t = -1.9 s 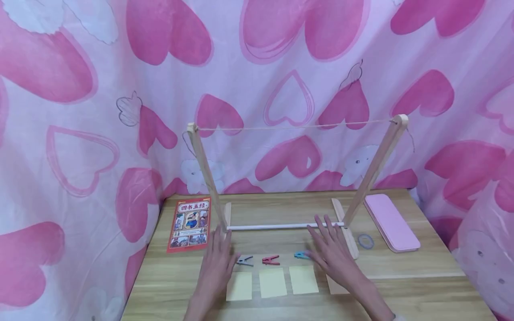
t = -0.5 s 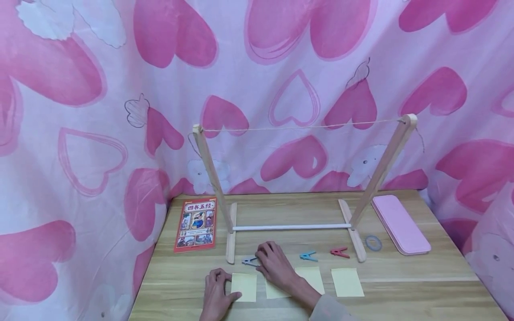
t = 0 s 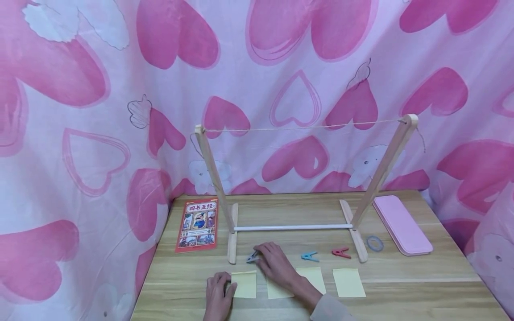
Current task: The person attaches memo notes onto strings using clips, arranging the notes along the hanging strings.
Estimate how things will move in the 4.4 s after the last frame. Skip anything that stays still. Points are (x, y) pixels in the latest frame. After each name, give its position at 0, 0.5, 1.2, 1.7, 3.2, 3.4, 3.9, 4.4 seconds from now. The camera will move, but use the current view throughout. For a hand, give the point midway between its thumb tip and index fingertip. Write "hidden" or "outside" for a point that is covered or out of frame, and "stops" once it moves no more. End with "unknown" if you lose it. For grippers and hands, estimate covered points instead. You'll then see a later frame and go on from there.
yellow memo note: (244, 285) (244, 282) (245, 238) (246, 182) (242, 151) (242, 150) stops
gray clothespin: (253, 258) (256, 255) (260, 209) (252, 152) (238, 130) stops
left hand: (236, 285) (236, 282) (235, 239) (234, 184) (228, 149) (229, 150) (230, 149) (234, 156)
right hand: (255, 257) (255, 253) (259, 210) (253, 146) (235, 125) (235, 126) (240, 119) (267, 184)

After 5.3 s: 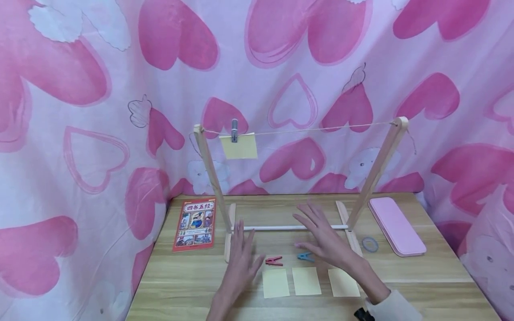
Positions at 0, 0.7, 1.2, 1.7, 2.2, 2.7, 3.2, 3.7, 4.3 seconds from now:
yellow memo note: (275, 283) (275, 283) (273, 283) (271, 281) (267, 274) (261, 269) (265, 238) (274, 192) (279, 156)
red clothespin: (274, 261) (274, 261) (274, 262) (273, 261) (274, 257) (277, 255) (292, 219) (297, 165) (288, 123)
left hand: (259, 243) (269, 274) (270, 282) (264, 283) (262, 273) (255, 266) (257, 238) (264, 190) (269, 153)
right hand: (295, 232) (291, 244) (279, 261) (280, 262) (280, 258) (278, 252) (296, 219) (303, 160) (292, 111)

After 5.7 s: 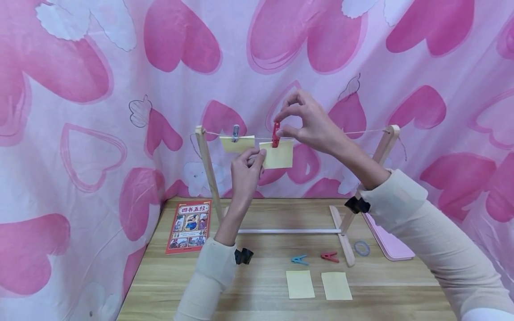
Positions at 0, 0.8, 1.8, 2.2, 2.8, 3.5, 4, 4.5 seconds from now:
yellow memo note: (300, 284) (300, 284) (300, 284) (300, 284) (299, 282) (296, 281) (294, 274) (297, 277)
blue clothespin: (300, 260) (300, 260) (300, 260) (300, 260) (300, 260) (300, 259) (304, 253) (311, 246)
left hand: (267, 151) (266, 161) (261, 229) (286, 266) (291, 281) (287, 286) (286, 277) (286, 275)
right hand: (278, 126) (287, 187) (315, 234) (314, 243) (306, 256) (307, 260) (306, 253) (312, 246)

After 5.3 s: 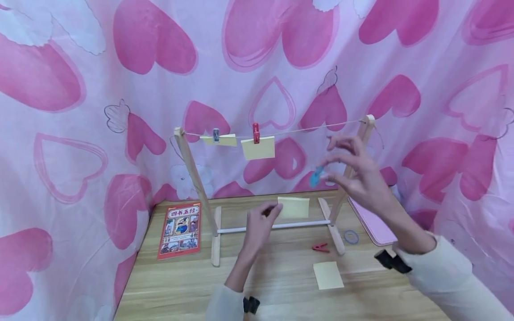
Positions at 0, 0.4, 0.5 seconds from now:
yellow memo note: (293, 208) (298, 163) (297, 159)
blue clothespin: (316, 177) (306, 131) (305, 125)
left hand: (283, 207) (287, 164) (286, 159)
right hand: (320, 172) (310, 123) (307, 117)

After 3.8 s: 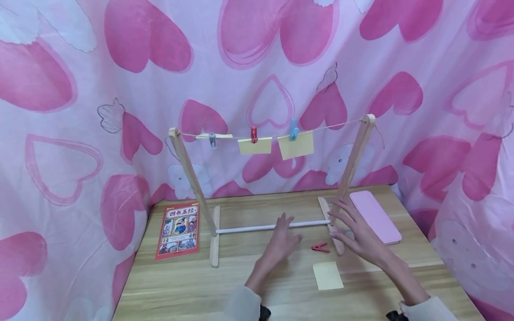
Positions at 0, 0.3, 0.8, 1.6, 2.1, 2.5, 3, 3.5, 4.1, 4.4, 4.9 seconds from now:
yellow memo note: (328, 276) (328, 276) (328, 276) (324, 273) (319, 263) (318, 256) (318, 230) (322, 190) (340, 150) (339, 146) (338, 143)
red clothespin: (320, 248) (320, 248) (320, 248) (319, 247) (326, 245) (331, 233) (342, 208) (347, 184) (342, 119) (340, 116) (336, 122)
left hand: (299, 226) (312, 252) (321, 273) (316, 277) (313, 268) (311, 258) (309, 232) (310, 192) (326, 153) (326, 148) (327, 145)
right hand: (332, 224) (333, 228) (333, 242) (327, 250) (331, 243) (334, 229) (343, 210) (350, 182) (342, 111) (340, 106) (337, 113)

